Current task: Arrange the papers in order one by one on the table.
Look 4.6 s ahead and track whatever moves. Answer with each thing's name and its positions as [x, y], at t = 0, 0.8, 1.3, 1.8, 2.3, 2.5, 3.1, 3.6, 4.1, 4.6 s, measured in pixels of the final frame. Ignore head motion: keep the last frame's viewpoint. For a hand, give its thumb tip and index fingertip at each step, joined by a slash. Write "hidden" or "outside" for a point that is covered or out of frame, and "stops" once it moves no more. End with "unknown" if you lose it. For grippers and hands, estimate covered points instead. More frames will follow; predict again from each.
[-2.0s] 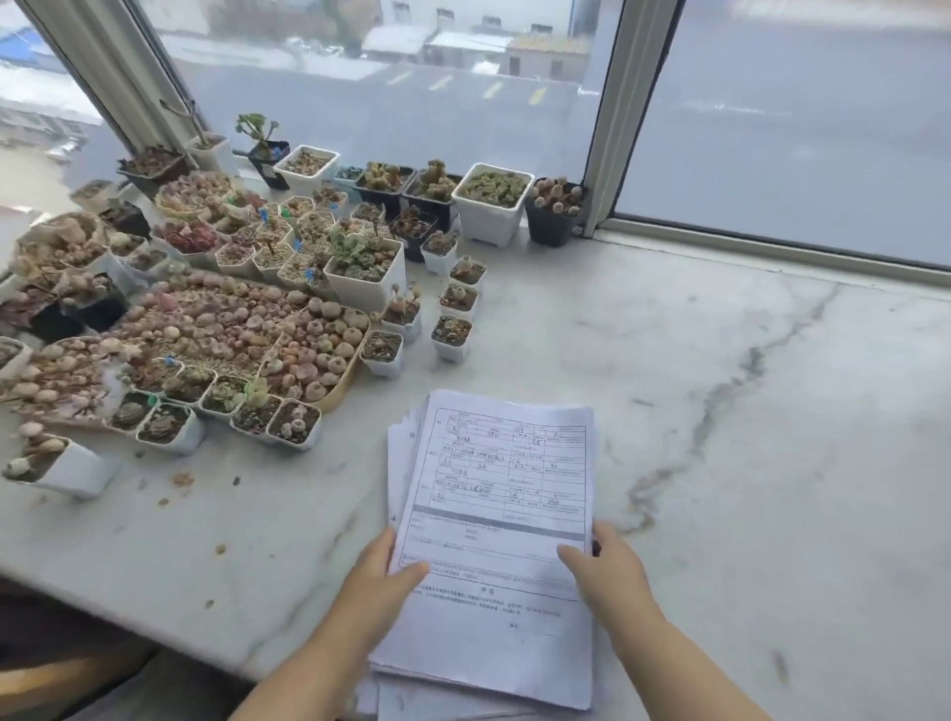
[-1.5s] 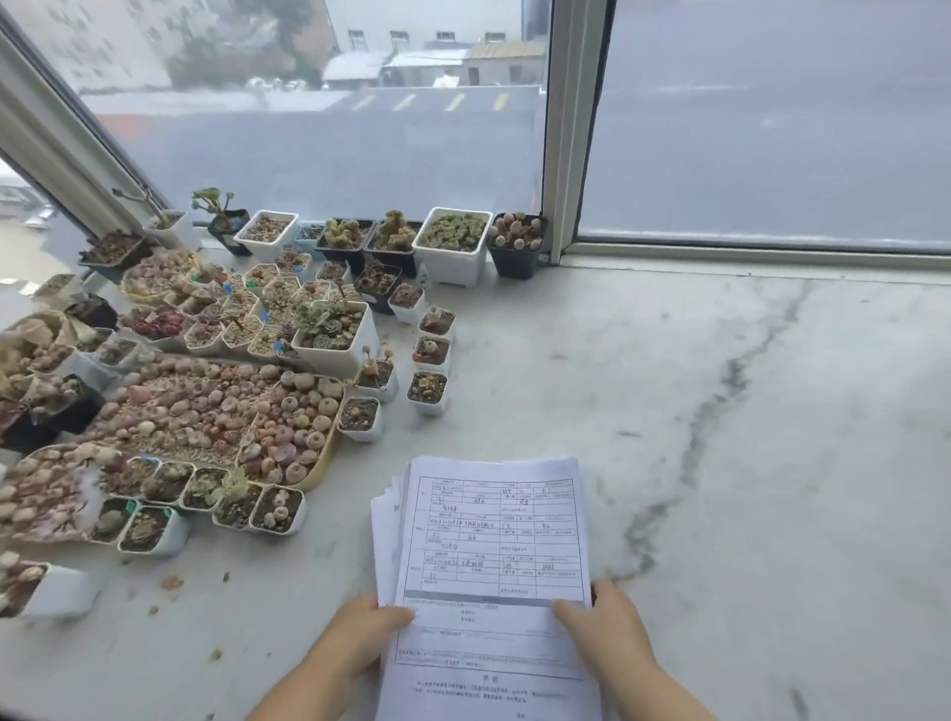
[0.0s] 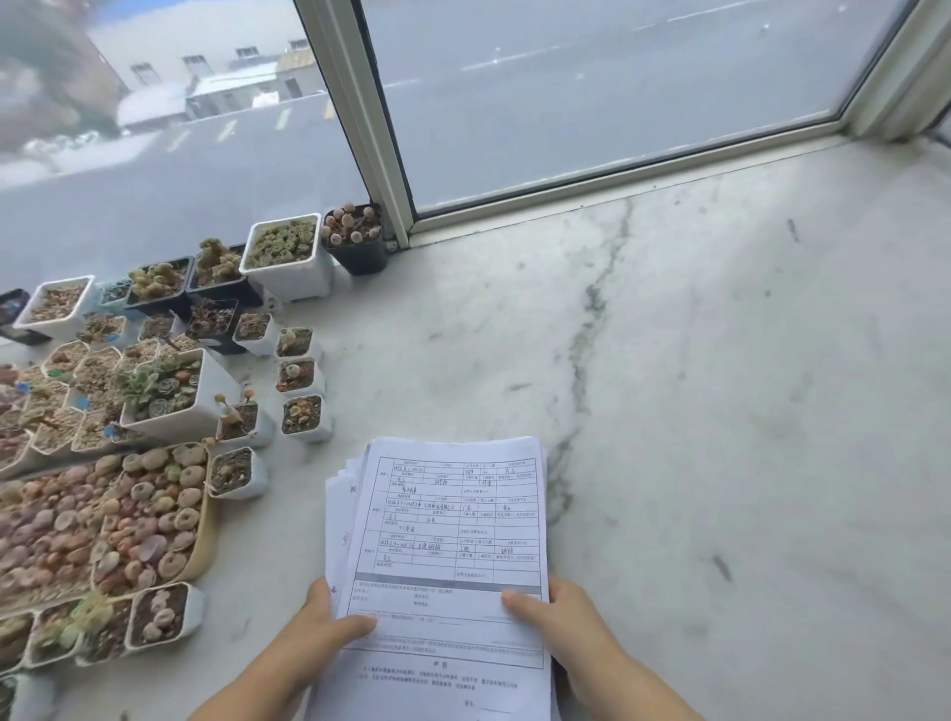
stack of paper forms: [443, 584] [490, 441] [512, 384] [503, 443] [494, 448] [482, 492] [551, 452] [569, 492] [562, 441] [546, 473]
printed paper form: [449, 581] [496, 454] [517, 407] [506, 467] [497, 476] [481, 510] [549, 449] [564, 492] [558, 443] [542, 488]
left hand: [374, 627]/[363, 583] [432, 481]/[434, 430] [433, 439]/[420, 420] [435, 483]/[400, 428] [411, 502]/[348, 443] [358, 494]/[298, 415] [392, 517]/[388, 530] [467, 519]/[467, 526] [496, 514]/[465, 478] [460, 531]/[436, 469]
right hand: [498, 605]/[493, 592] [567, 449]/[541, 432] [589, 423]/[573, 390] [583, 479]/[579, 398] [554, 468]/[572, 410] [576, 484]/[567, 435] [655, 403]/[657, 392] [741, 483]/[701, 502] [667, 458]/[661, 408] [660, 473]/[650, 416]

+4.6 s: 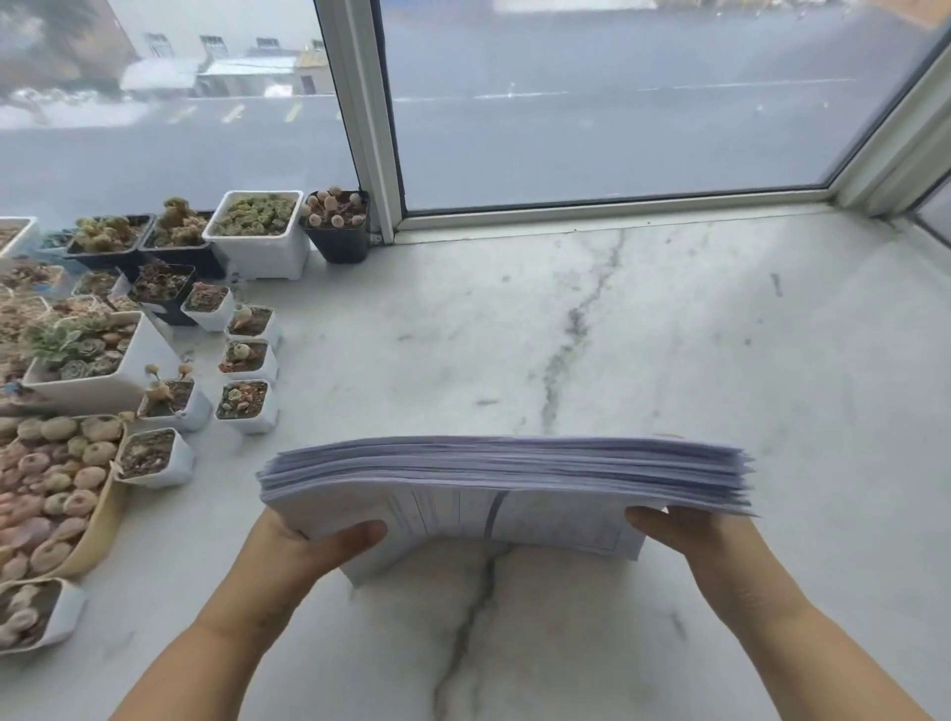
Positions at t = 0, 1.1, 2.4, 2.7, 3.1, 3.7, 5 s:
stack of paper forms: [501, 498] [480, 570] [475, 606] stops
printed paper form: [495, 514] [487, 572] [491, 610] [492, 611] [493, 616] [492, 614] [562, 433]
left hand: [390, 554]/[378, 478] [462, 715]/[432, 658] outside outside/[534, 709] outside outside [520, 673]/[516, 623]
right hand: [626, 513]/[622, 449] [579, 679]/[531, 581] outside/[594, 631] outside/[605, 626] outside/[601, 623] outside/[597, 638] [664, 528]/[638, 513]

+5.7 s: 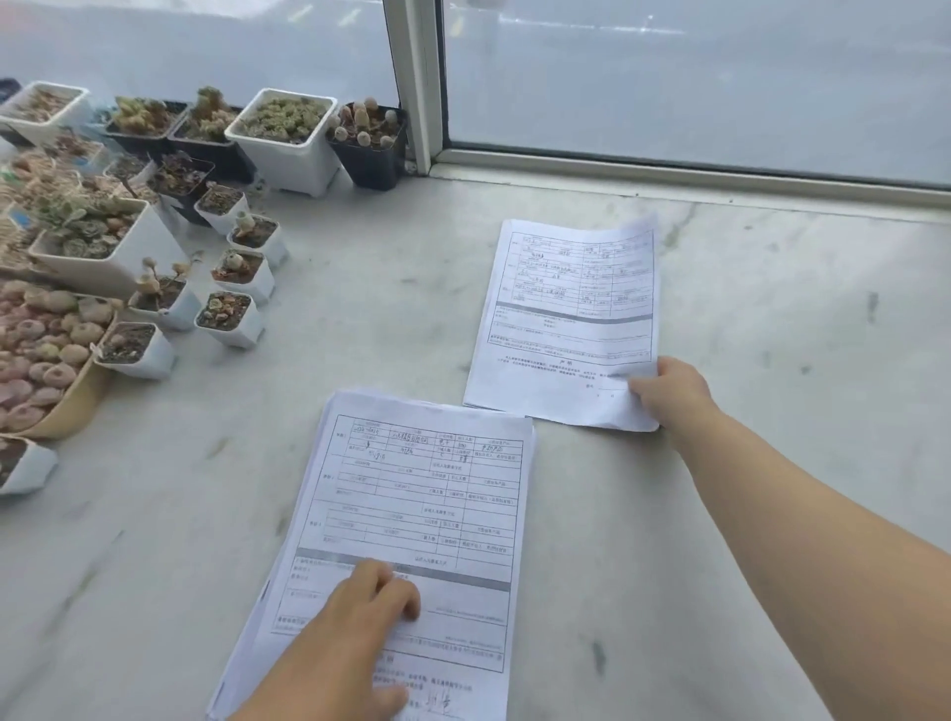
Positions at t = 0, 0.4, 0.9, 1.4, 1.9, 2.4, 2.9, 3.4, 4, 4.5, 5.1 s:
printed paper form: [404, 568] [404, 568] [404, 568] [400, 567] [402, 566] [396, 579] [395, 578] [394, 580] [391, 579] [497, 280] [434, 299]
left hand: [415, 673]/[422, 612] [418, 671]/[424, 612] outside outside outside outside outside outside outside [390, 677]/[375, 640] [393, 668]/[377, 628]
right hand: [638, 383]/[629, 368] [625, 471]/[627, 472] outside/[482, 678] outside/[507, 696] outside/[493, 688] outside/[479, 683] outside/[461, 702] [460, 711]/[500, 658] outside/[453, 706] [553, 383]/[537, 362] [486, 358]/[485, 359]

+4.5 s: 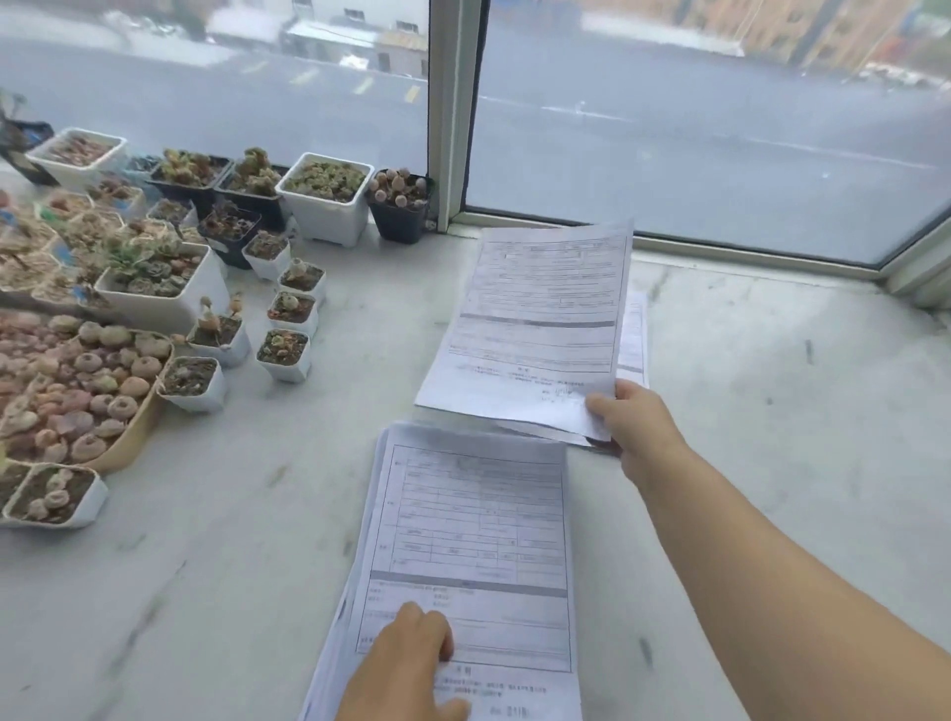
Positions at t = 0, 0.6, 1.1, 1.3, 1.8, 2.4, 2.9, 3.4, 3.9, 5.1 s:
printed paper form: [538, 324] [470, 340] stops
printed paper form: [468, 584] [468, 584] [468, 584] [468, 584] [468, 585] [464, 580] [466, 582] [468, 587] [469, 593] [822, 465]
left hand: [477, 673]/[461, 641] [475, 667]/[456, 632] [468, 680]/[459, 641] outside outside outside [481, 707]/[461, 700] outside/[482, 707] outside/[499, 712] [653, 529]/[645, 477]
right hand: [591, 408]/[576, 391] [520, 391]/[518, 391] [570, 663]/[563, 623] outside/[557, 650] outside/[583, 657] outside/[551, 662] outside outside/[543, 696] outside/[552, 680] [890, 553]/[877, 554]

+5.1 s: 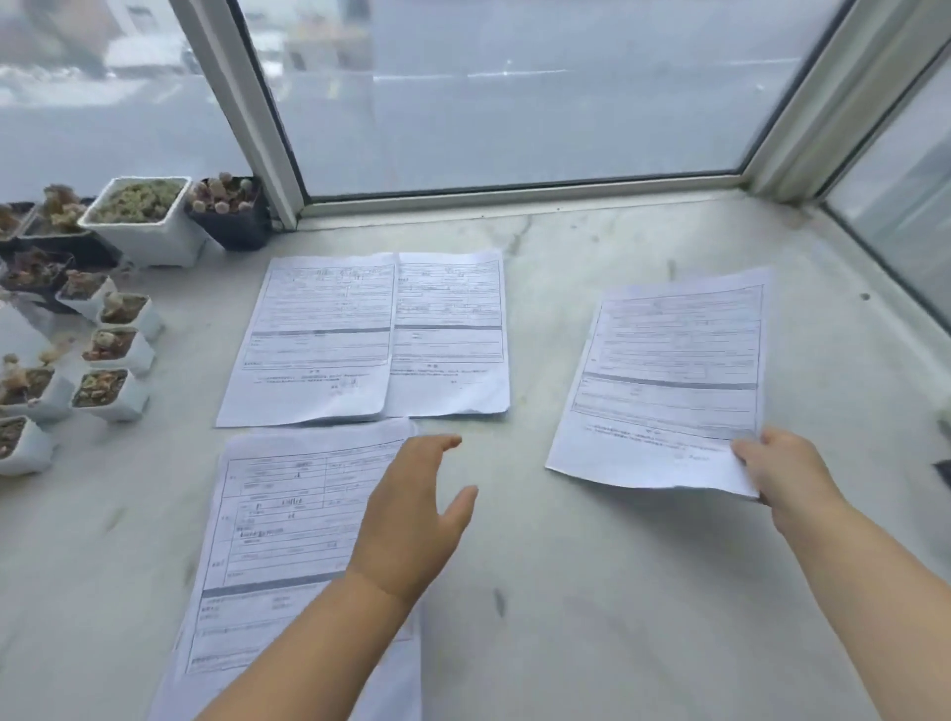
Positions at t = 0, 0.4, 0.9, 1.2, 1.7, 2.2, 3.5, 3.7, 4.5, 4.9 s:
printed paper form: [669, 382] [620, 345] [565, 329] [571, 339] [536, 379] stops
printed paper form: [302, 583] [302, 583] [302, 583] [302, 583] [302, 583] [302, 583] [313, 577] [312, 577] [317, 570] [569, 567]
left hand: [471, 485]/[460, 436] [502, 389]/[476, 365] [516, 381]/[479, 365] [527, 400]/[492, 381] [367, 673]/[367, 638] outside [323, 710]/outside outside outside outside/[355, 709]
right hand: [731, 453]/[725, 456] [687, 386]/[671, 389] [624, 359]/[621, 366] [631, 373]/[642, 378] [468, 640]/[469, 628] outside/[421, 660] [400, 700]/[399, 648] [389, 688]/[405, 672] [409, 646]/[411, 672] [684, 667]/[672, 679]

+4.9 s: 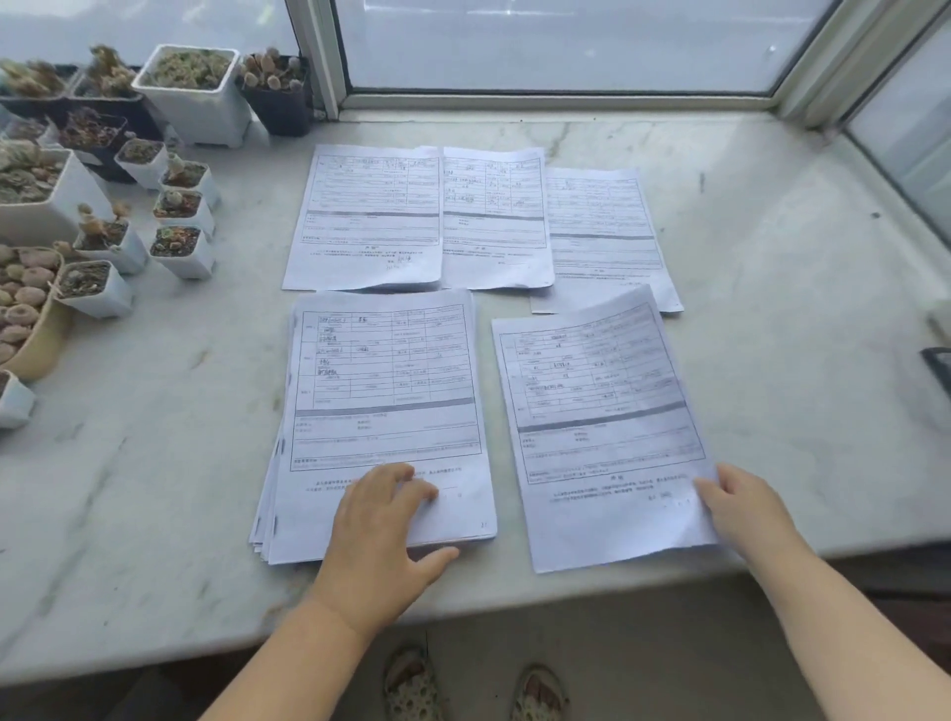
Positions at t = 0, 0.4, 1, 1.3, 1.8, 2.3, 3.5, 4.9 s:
printed paper form: [603, 422] [620, 434] stops
printed paper form: [385, 409] [385, 409] [385, 410] [384, 410] [383, 410] [383, 410] [633, 141] [534, 168]
left hand: [453, 549]/[433, 504] [458, 535]/[435, 500] [441, 517]/[435, 505] [421, 494]/[428, 500] [409, 489]/[423, 506] [407, 490]/[424, 499] [397, 280]/[379, 243] [399, 251]/[400, 256]
right hand: [703, 487]/[693, 496] [658, 476]/[659, 465] [466, 492]/[478, 455] [480, 499]/[477, 478] [471, 492]/[451, 481] [478, 485]/[469, 503] [662, 237]/[663, 233] [580, 221]/[574, 229]

